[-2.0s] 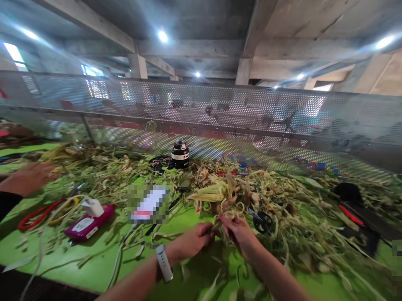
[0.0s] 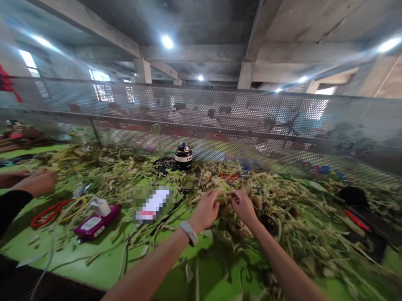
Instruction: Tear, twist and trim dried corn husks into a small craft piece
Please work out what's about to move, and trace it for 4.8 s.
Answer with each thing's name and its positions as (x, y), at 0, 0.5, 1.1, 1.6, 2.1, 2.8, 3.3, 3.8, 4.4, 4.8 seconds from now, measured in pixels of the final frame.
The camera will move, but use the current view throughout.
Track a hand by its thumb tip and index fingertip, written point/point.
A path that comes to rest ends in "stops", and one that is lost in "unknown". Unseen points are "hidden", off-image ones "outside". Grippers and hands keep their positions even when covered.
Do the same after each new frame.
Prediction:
ear of corn in pale green husk: (220, 196) (226, 191) (229, 193) (229, 192) (230, 190) (224, 193) (221, 193) (221, 190) stops
left hand: (216, 204)/(222, 194) (222, 202)/(222, 189) (226, 196)/(225, 187) (225, 193)/(225, 187) (224, 191)/(222, 183) (214, 189)/(212, 191) (212, 187)/(206, 190) (208, 183)/(209, 189) (225, 201)/(222, 203) (225, 201)/(223, 201)
right hand: (233, 199)/(228, 194) (231, 193)/(230, 194) (237, 195)/(234, 192) (234, 190)/(234, 196) (237, 190)/(239, 196) (220, 204)/(224, 207) (218, 208)/(222, 210) (227, 195)/(230, 200) (225, 197)/(228, 203) (224, 199)/(226, 205)

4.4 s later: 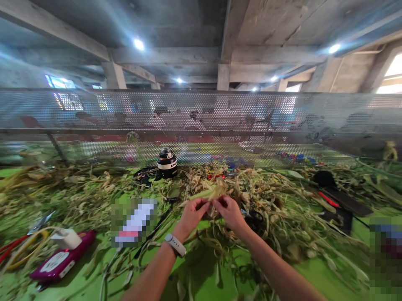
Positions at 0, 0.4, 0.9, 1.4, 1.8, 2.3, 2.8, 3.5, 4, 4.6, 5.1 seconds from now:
ear of corn in pale green husk: (209, 193) (208, 193) (207, 194) (206, 195) (205, 195) (207, 197) (201, 195) (196, 193) (196, 195) (198, 200) (198, 200)
left hand: (213, 204)/(211, 206) (213, 204)/(211, 204) (212, 203)/(212, 207) (213, 205)/(210, 207) (214, 206)/(210, 212) (200, 199)/(201, 196) (198, 205)/(200, 201) (203, 197)/(204, 193) (199, 194)/(198, 198) (211, 206)/(210, 198) (205, 201)/(205, 200)
right hand: (212, 199)/(216, 205) (211, 202)/(214, 207) (213, 200)/(216, 204) (213, 201)/(216, 205) (212, 201)/(215, 204) (237, 186)/(238, 184) (210, 204)/(204, 203) (209, 192)/(206, 191) (218, 184)/(216, 186) (223, 187)/(220, 190) (218, 196)/(220, 208)

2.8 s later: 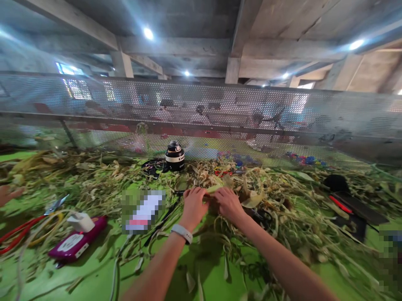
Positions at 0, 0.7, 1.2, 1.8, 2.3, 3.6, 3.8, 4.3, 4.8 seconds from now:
broad pale corn husk leaf: hidden hidden hidden hidden hidden hidden (222, 203) (232, 203) (228, 195)
left hand: (207, 201)/(209, 197) (212, 192)/(213, 188) (209, 190)/(207, 193) (220, 202)/(218, 194) (214, 197)/(214, 196) unknown
right hand: (218, 200)/(212, 198) (218, 188)/(215, 187) (229, 180)/(226, 183) (235, 184)/(230, 187) (229, 193)/(229, 205) (225, 206)/(223, 196) (232, 206)/(229, 196) (230, 208)/(228, 192) unknown

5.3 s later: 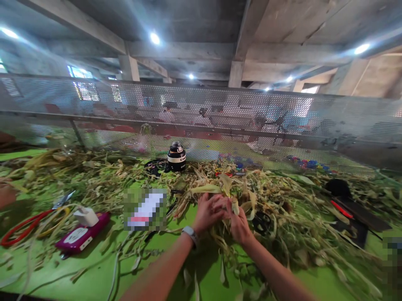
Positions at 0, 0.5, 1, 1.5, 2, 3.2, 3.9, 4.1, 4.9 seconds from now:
ear of corn in pale green husk: (209, 189) (201, 178) (202, 185) stops
broad pale corn husk leaf: (233, 205) (215, 286) (234, 209) (223, 189) (205, 178) (226, 192) (225, 194) (224, 195) (223, 199)
left hand: (223, 211)/(223, 198) (207, 197)/(211, 189) (224, 204)/(226, 201) (221, 199)/(216, 201) (206, 185)/(204, 186) (222, 199)/(218, 203) (226, 207)/(225, 207) (226, 209)/(225, 209) (224, 212)/(224, 215)
right hand: (226, 202)/(213, 209) (212, 254)/(209, 259) (247, 185)/(233, 194) (225, 199)/(226, 202) (221, 216)/(219, 215) (223, 200)/(224, 201) (225, 203)/(226, 206) (225, 206)/(227, 208) (228, 211)/(228, 215)

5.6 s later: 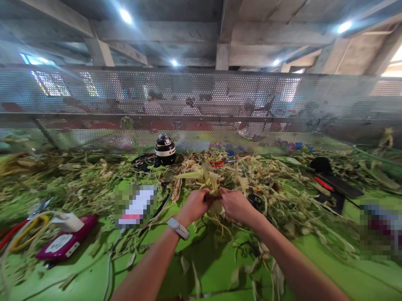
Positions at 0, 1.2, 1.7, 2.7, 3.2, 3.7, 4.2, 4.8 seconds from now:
broad pale corn husk leaf: (214, 189) (212, 187) (215, 189) (214, 188) (289, 184) (224, 186) (216, 190) (220, 193)
left hand: (213, 199)/(211, 204) (219, 197)/(215, 192) (219, 198)/(215, 202) (213, 200)/(213, 203) (201, 189)/(201, 194) (214, 192)/(209, 199) (218, 198)/(214, 205) (216, 194)/(216, 202)
right hand: (221, 200)/(218, 199) (220, 189)/(222, 197) (217, 194)/(221, 201) (219, 199)/(220, 203) (311, 201)/(289, 215) (222, 194)/(226, 196) (214, 200)/(220, 200) (214, 200)/(214, 196)

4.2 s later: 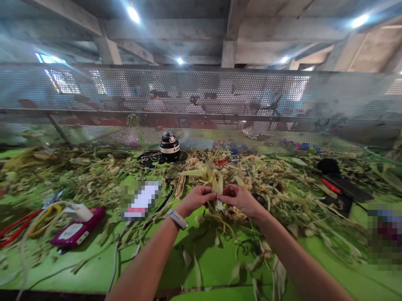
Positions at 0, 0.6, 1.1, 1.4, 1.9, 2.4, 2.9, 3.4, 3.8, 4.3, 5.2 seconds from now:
broad pale corn husk leaf: (219, 188) (223, 191) (224, 185) (228, 187) (233, 183) (232, 184) (226, 186) (221, 183) (219, 180) (220, 184) (222, 185)
left hand: (220, 196)/(217, 202) (219, 192)/(219, 200) (218, 196)/(219, 200) (219, 194)/(220, 203) (204, 221)/(207, 216) (200, 179)/(200, 177) (220, 199)/(221, 198) (219, 192)/(219, 192) (217, 193)/(215, 192) (218, 192)/(218, 191) (220, 192)/(219, 192)
right hand: (217, 198)/(222, 198) (217, 198)/(217, 194) (223, 187)/(226, 190) (222, 187)/(222, 188) (226, 184)/(226, 187) (224, 186)/(225, 190) (221, 189)/(226, 195) (224, 187)/(223, 194) (224, 188)/(222, 195) unknown

